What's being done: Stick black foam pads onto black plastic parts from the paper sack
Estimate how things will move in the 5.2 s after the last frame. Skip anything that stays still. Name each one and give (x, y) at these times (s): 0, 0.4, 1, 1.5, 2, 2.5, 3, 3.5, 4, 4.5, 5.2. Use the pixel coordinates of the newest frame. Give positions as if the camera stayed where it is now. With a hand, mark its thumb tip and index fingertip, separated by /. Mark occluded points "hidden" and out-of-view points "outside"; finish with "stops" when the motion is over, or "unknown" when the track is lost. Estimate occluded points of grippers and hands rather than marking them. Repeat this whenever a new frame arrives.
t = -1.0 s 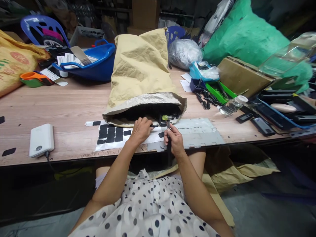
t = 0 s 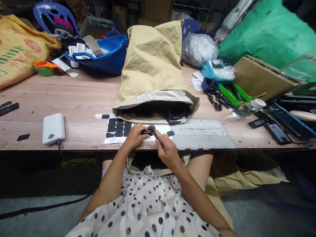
small hammer with black handle: (159, 140) (159, 139) (174, 133) (178, 137) (180, 135) (179, 137) (169, 138) (159, 140) (166, 138) (180, 137) (181, 138)
black plastic part: (146, 132) (147, 133) (149, 133) (160, 161) hidden hidden hidden hidden hidden hidden hidden
black plastic part: hidden hidden hidden hidden (174, 121) (173, 123) (152, 131) (152, 131) (152, 131) (153, 131) hidden
left hand: (148, 135)/(148, 133) (147, 136)/(147, 126) (148, 135)/(149, 132) (158, 161)/(159, 162) (170, 153)/(170, 154) (168, 125)/(169, 124) (149, 134)/(150, 131) (150, 134)/(151, 132) (149, 134)/(151, 131) (150, 133)/(151, 131) (151, 162)/(152, 162)
right hand: (157, 140)/(151, 129) (157, 140)/(152, 128) (170, 128)/(169, 121) (177, 127)/(177, 120) (180, 127)/(180, 121) (180, 127)/(181, 121) unknown

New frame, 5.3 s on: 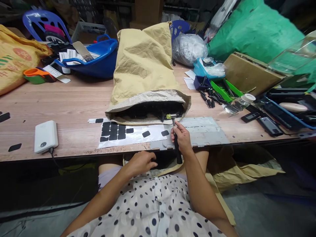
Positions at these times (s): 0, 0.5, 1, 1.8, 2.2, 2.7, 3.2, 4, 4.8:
small hammer with black handle: (175, 137) (174, 137) (174, 137) (162, 138) (154, 143) (158, 141) (172, 138) (173, 138) (176, 137)
black plastic part: hidden (142, 117) (145, 131) (144, 134) (143, 133) (144, 134) (144, 133) hidden hidden
left hand: (154, 160)/(154, 159) (141, 119)/(142, 118) (146, 132)/(145, 132) (144, 136)/(145, 133) (145, 136)/(144, 135) (144, 136)/(145, 134) (145, 136)/(145, 133) (148, 161)/(150, 159) (162, 119)/(160, 118)
right hand: (172, 126)/(171, 120) (170, 126)/(169, 119) (170, 127)/(169, 119) (159, 137)/(155, 128) (153, 143)/(146, 133) (157, 141)/(151, 131) (168, 130)/(166, 122) (168, 129)/(166, 122) (175, 127)/(175, 119)

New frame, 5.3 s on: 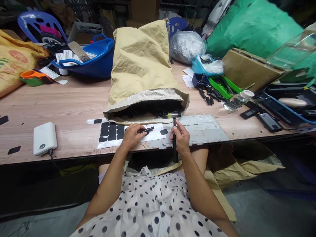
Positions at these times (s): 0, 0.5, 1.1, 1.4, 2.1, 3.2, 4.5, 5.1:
small hammer with black handle: (174, 136) (161, 138) (158, 139) (158, 139) (173, 136) (173, 136) (166, 134) (157, 138)
black plastic part: hidden hidden hidden hidden hidden (126, 115) (148, 130) (145, 131)
left hand: (145, 133)/(145, 131) (146, 134)/(147, 131) (146, 134)/(147, 132) (145, 134)/(148, 131) (147, 136)/(148, 134) (129, 114)/(128, 113) (146, 133)/(147, 131) (146, 133)/(147, 131)
right hand: (172, 126)/(172, 118) (159, 137)/(154, 128) (156, 139)/(150, 129) (158, 138)/(152, 129) (168, 126)/(166, 119) (168, 126)/(166, 119) (162, 131)/(159, 123) (156, 138)/(149, 128)

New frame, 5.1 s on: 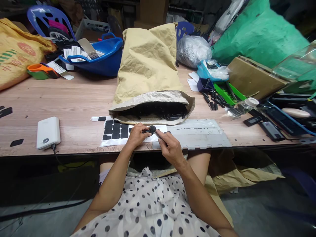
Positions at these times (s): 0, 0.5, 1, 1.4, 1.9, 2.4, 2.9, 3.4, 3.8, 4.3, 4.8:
small hammer with black handle: (160, 140) (163, 139) (174, 135) (181, 138) (181, 138) (180, 138) (180, 138) (178, 138) (166, 139) (160, 140) (168, 136)
black plastic part: hidden hidden hidden hidden hidden hidden (131, 115) (148, 132) stops
left hand: (149, 133)/(150, 132) (149, 133)/(151, 131) (150, 133)/(150, 130) (150, 132)/(151, 131) (150, 161)/(150, 161) (148, 134)/(147, 134) (136, 115)/(135, 119) (149, 134)/(148, 133) stops
right hand: (160, 139)/(153, 129) (162, 139)/(156, 129) (170, 130)/(169, 123) (179, 127)/(179, 120) (179, 127)/(178, 121) (178, 127)/(178, 120) (178, 126)/(177, 120) (175, 127)/(174, 120) (162, 137)/(159, 129) (160, 139)/(154, 131) (166, 135)/(160, 126)

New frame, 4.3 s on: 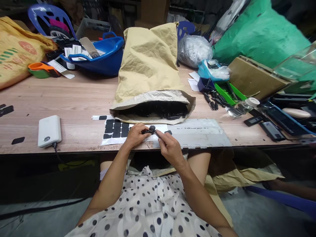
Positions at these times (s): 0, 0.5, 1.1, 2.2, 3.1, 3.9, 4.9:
small hammer with black handle: (160, 140) (168, 136) (174, 140) (173, 141) (173, 141) (156, 140) (174, 140)
left hand: (149, 133)/(150, 132) (149, 134)/(150, 132) (150, 134)/(151, 132) (132, 117)/(131, 114) (149, 133)/(150, 129) (147, 132)/(147, 134) (148, 133)/(149, 130)
right hand: (160, 138)/(154, 130) (166, 134)/(160, 126) (167, 134)/(161, 126) (166, 134)/(160, 126) (167, 133)/(161, 125) (156, 138)/(150, 130) (167, 132)/(161, 125)

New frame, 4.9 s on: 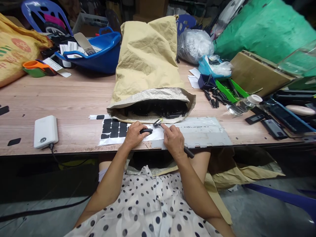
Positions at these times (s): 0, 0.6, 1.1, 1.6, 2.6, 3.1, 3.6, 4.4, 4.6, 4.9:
small hammer with black handle: (174, 139) (173, 139) (173, 139) (173, 139) (168, 135) (156, 138) (159, 138) (173, 137) stops
black plastic part: (146, 131) (155, 158) hidden hidden hidden hidden hidden hidden hidden hidden
black plastic part: hidden hidden hidden hidden (147, 130) (145, 129) (145, 129) (151, 137) (154, 160) hidden
left hand: (147, 132)/(148, 130) (156, 158)/(156, 159) (145, 161)/(148, 158) (137, 119)/(137, 119) (146, 131)/(147, 129) (145, 131)/(146, 129) (145, 131)/(147, 129) (149, 139)/(150, 138) (150, 159)/(150, 161) (143, 160)/(145, 157)
right hand: (166, 131)/(160, 124) (165, 132)/(160, 124) (165, 132)/(161, 124) (165, 132)/(160, 124) (164, 133)/(161, 122) (155, 136)/(149, 127) (158, 135)/(152, 126) (166, 126)/(164, 120) stops

